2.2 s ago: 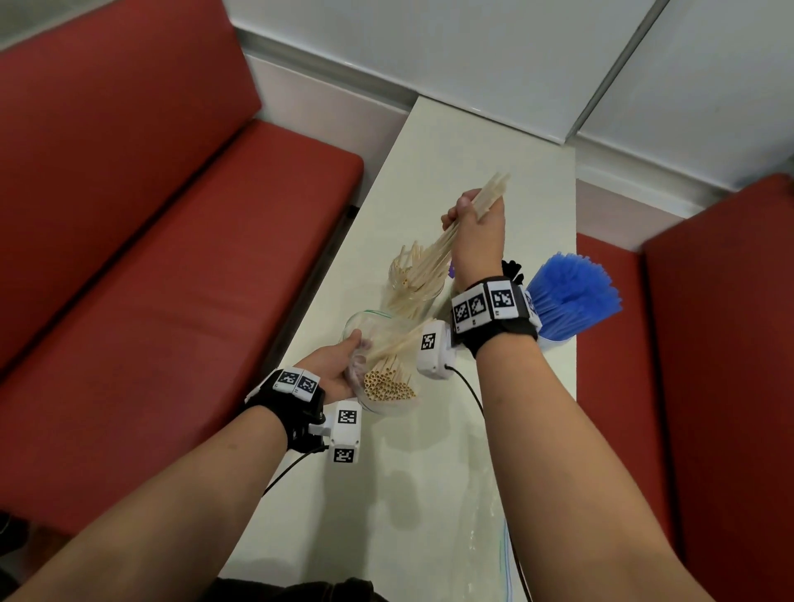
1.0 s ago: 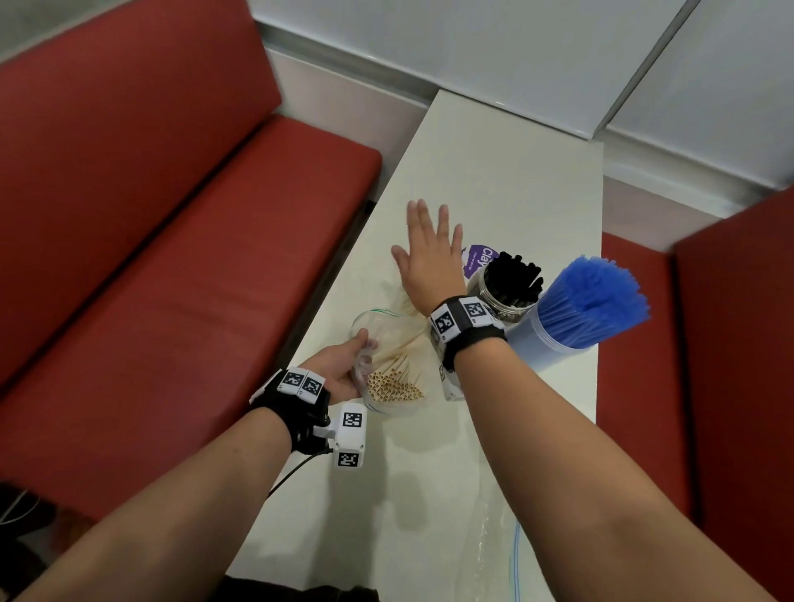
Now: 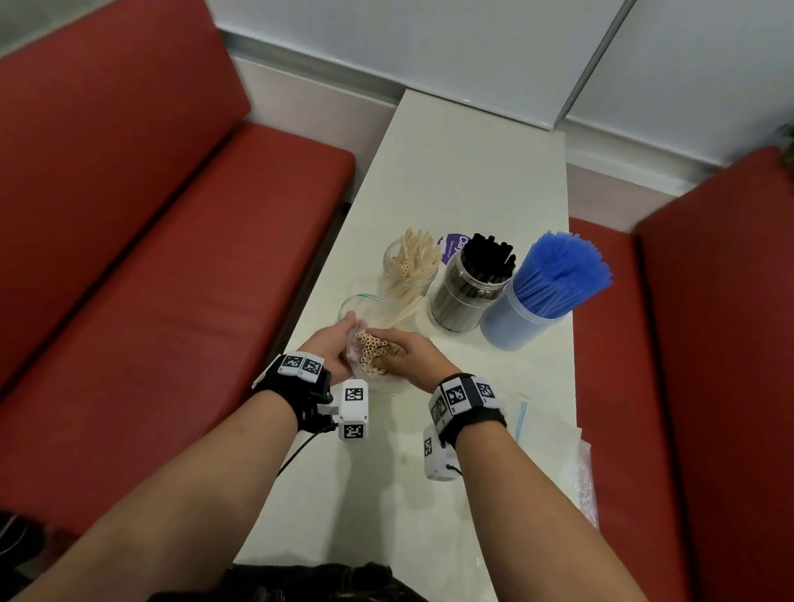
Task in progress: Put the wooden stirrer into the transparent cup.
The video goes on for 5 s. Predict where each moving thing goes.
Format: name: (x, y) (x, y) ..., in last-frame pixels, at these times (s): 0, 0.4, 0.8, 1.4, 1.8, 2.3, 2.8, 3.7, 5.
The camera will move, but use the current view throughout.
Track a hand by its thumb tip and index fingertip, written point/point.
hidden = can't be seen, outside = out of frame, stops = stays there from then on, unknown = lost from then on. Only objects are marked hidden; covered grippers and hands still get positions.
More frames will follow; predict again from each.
clear plastic zip bag of wooden stirrers: (372, 335) (376, 340) (374, 343) (372, 346) (376, 351) stops
bunch of wooden stirrers: hidden (392, 329) (399, 316) (392, 321) (402, 325) (461, 205) (425, 242) hidden hidden
left hand: (358, 313)/(377, 330) (353, 311)/(370, 321) (355, 311)/(370, 325) (353, 316)/(368, 328) (355, 312)/(368, 327) (352, 312)/(364, 327) (350, 311)/(361, 326) (350, 312)/(360, 326) (356, 316)/(369, 329)
right hand: (378, 362)/(367, 332) (392, 328)/(383, 324) (392, 309)/(390, 312) (369, 300)/(387, 324) (376, 317)/(388, 337) (464, 141)/(456, 181) (420, 202)/(430, 207) (404, 239)/(405, 218) (412, 322)/(406, 329)

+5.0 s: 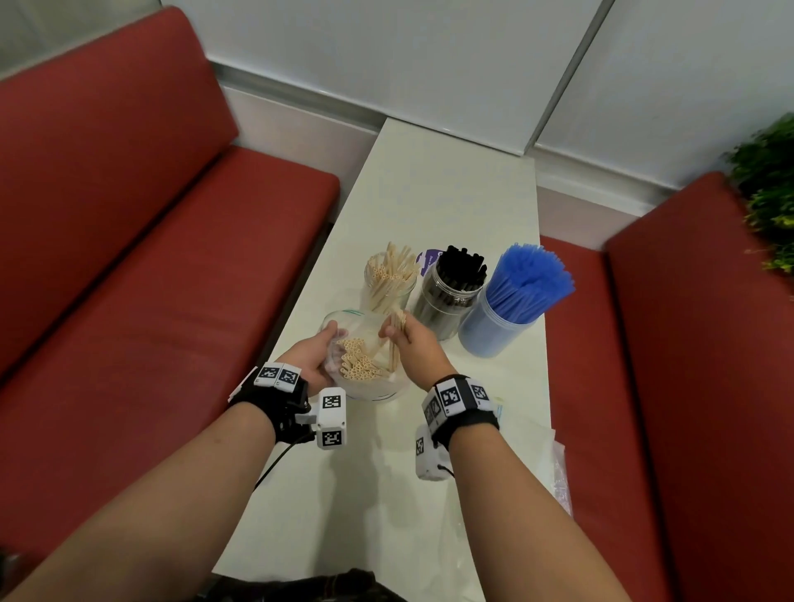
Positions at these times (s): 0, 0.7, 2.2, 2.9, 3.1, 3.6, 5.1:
clear plastic zip bag of wooden stirrers: (362, 355) (364, 348) (361, 347) (358, 348) (363, 346) (364, 349) (362, 339)
bunch of wooden stirrers: (395, 336) (419, 242) hidden hidden hidden hidden hidden
bunch of wooden stirrers: hidden hidden hidden hidden hidden (391, 349) (398, 238)
left hand: (337, 322)/(350, 335) (334, 314)/(347, 328) (333, 314)/(340, 328) (338, 311)/(347, 325) (347, 314)/(355, 330) (338, 311)/(349, 326) (334, 307)/(342, 321)
right hand: (390, 326)/(385, 334) (425, 211)/(416, 211) (368, 258)/(387, 235) (373, 380)/(359, 343) (372, 384)/(362, 352) (377, 353)/(375, 341) (393, 214)/(394, 216)

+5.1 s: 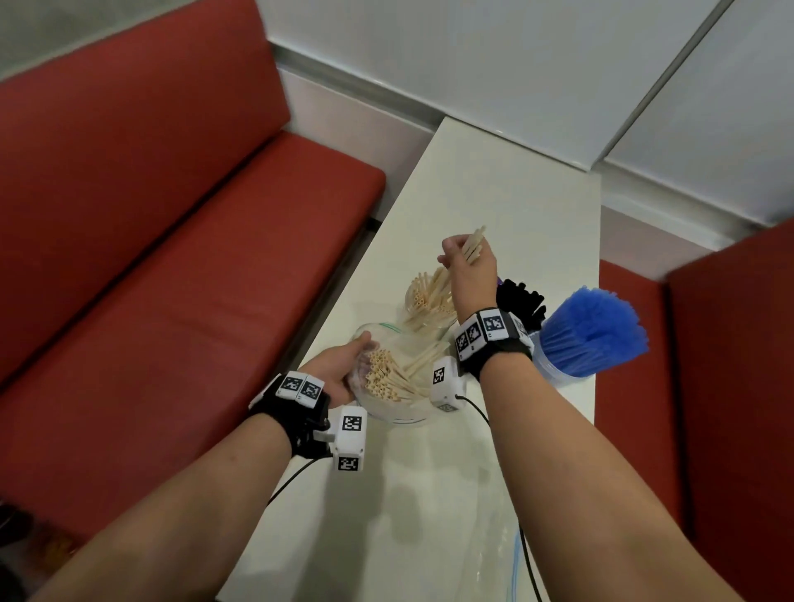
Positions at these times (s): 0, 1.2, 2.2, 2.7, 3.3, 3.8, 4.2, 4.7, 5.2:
bunch of wooden stirrers: hidden hidden (429, 383) (448, 357) (493, 241) (474, 251) (449, 284) hidden hidden
right hand: (450, 242)/(451, 245) (430, 323)/(411, 304) (413, 381)/(409, 374) (445, 330)/(438, 332) (509, 181)/(516, 201) (501, 178)/(501, 206) (450, 236)/(454, 246) (406, 273)/(431, 252) (441, 261)/(440, 240)

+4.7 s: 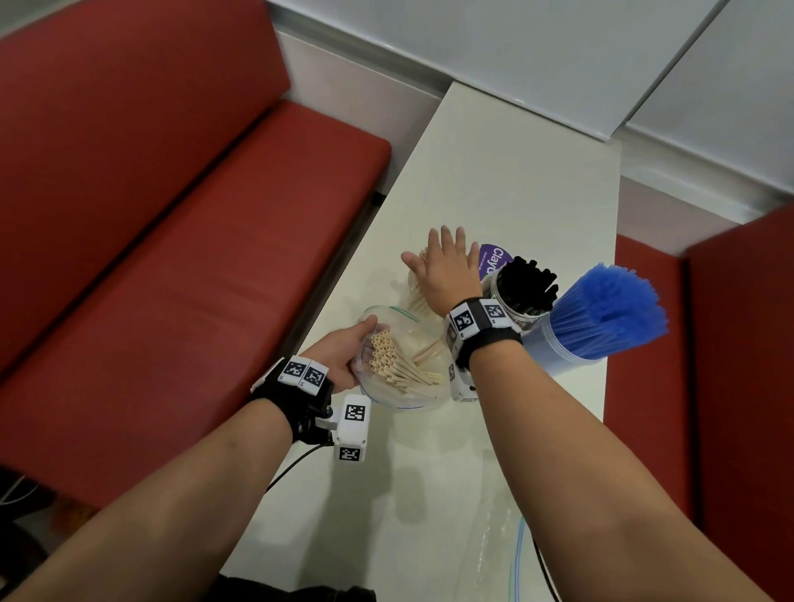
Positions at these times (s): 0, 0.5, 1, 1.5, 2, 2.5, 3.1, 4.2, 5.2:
bunch of wooden stirrers: hidden hidden hidden hidden (405, 367) (430, 345) (440, 341) (502, 225) (484, 248)
left hand: (377, 318)/(390, 331) (374, 317)/(388, 332) (384, 330)/(400, 345) (369, 322)/(385, 337) (370, 322)/(388, 333) (370, 319)/(392, 329) (375, 317)/(395, 329) (372, 317)/(388, 328) (372, 321)/(387, 333)
right hand: (409, 251)/(436, 228) (446, 237)/(445, 215) (423, 354)/(427, 363) (430, 325)/(418, 335) (404, 388)/(398, 365) (415, 345)/(415, 337) (430, 334)/(433, 318) (513, 203)/(517, 197) (488, 230)/(500, 224)

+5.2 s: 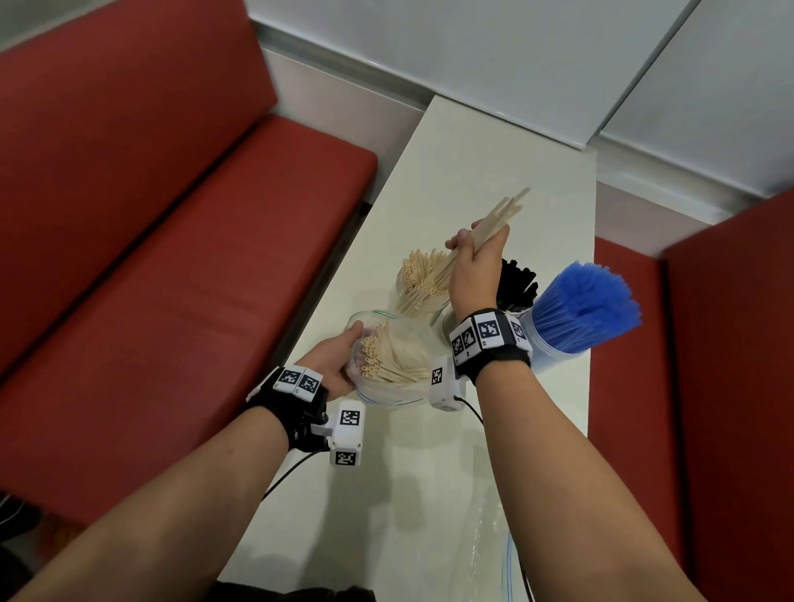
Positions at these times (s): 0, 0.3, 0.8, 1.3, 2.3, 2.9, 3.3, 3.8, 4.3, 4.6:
clear plastic zip bag of wooden stirrers: (393, 359) (391, 358) (392, 358) (390, 358) (383, 365) (387, 373) (394, 370) (385, 362) (388, 358) (395, 358)
bunch of wooden stirrers: (465, 248) (462, 227) (434, 255) hidden hidden hidden hidden hidden hidden hidden
bunch of wooden stirrers: hidden hidden hidden hidden hidden (420, 359) (421, 372) (418, 356) (435, 334) (499, 219)
left hand: (361, 323)/(376, 334) (359, 324)/(372, 335) (357, 322)/(371, 335) (358, 322)/(373, 335) (364, 328)/(380, 342) (363, 332)/(383, 344) (377, 328)/(394, 342) (365, 319)/(381, 332) stops
right hand: (469, 231)/(480, 226) (455, 219)/(460, 210) (447, 200)/(434, 188) (411, 217)/(427, 188) (401, 360)/(399, 341) (415, 366)/(410, 369) (410, 381)/(410, 375) (409, 364)/(404, 365) (431, 320)/(426, 312) (509, 143)/(515, 168)

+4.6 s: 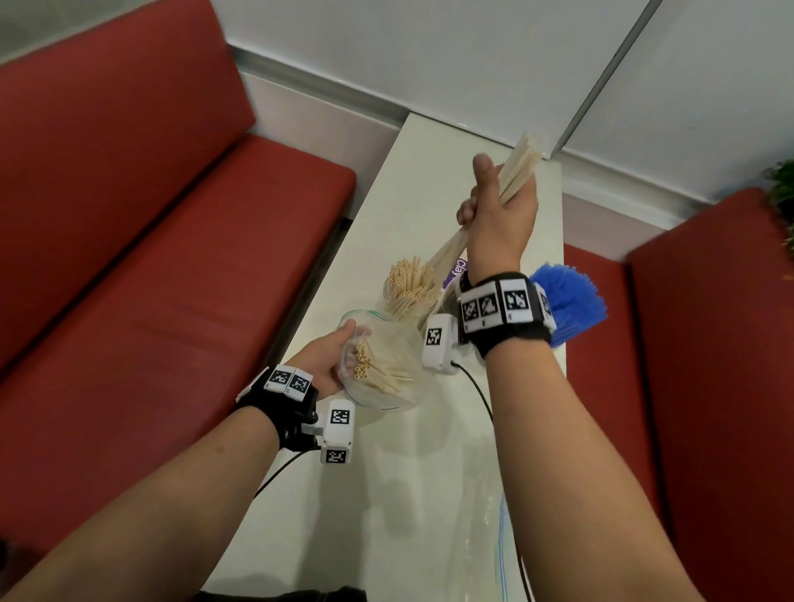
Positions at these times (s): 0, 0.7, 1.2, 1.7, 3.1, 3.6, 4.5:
clear plastic zip bag of wooden stirrers: (383, 360) (378, 357) (376, 369) (375, 373) (350, 365) (347, 361) (353, 368)
bunch of wooden stirrers: (475, 223) (436, 251) (413, 270) hidden hidden hidden hidden
left hand: (354, 320)/(373, 335) (350, 318)/(367, 334) (340, 330)/(348, 343) (352, 347)/(347, 355) (354, 341)/(345, 350) (324, 347)/(327, 345) (343, 345)/(334, 350)
right hand: (480, 156)/(486, 178) (436, 205)/(440, 224) (413, 244)/(408, 234) (399, 272)/(415, 257) (346, 374)/(349, 358) (359, 375)/(343, 378) (342, 371)/(348, 378)

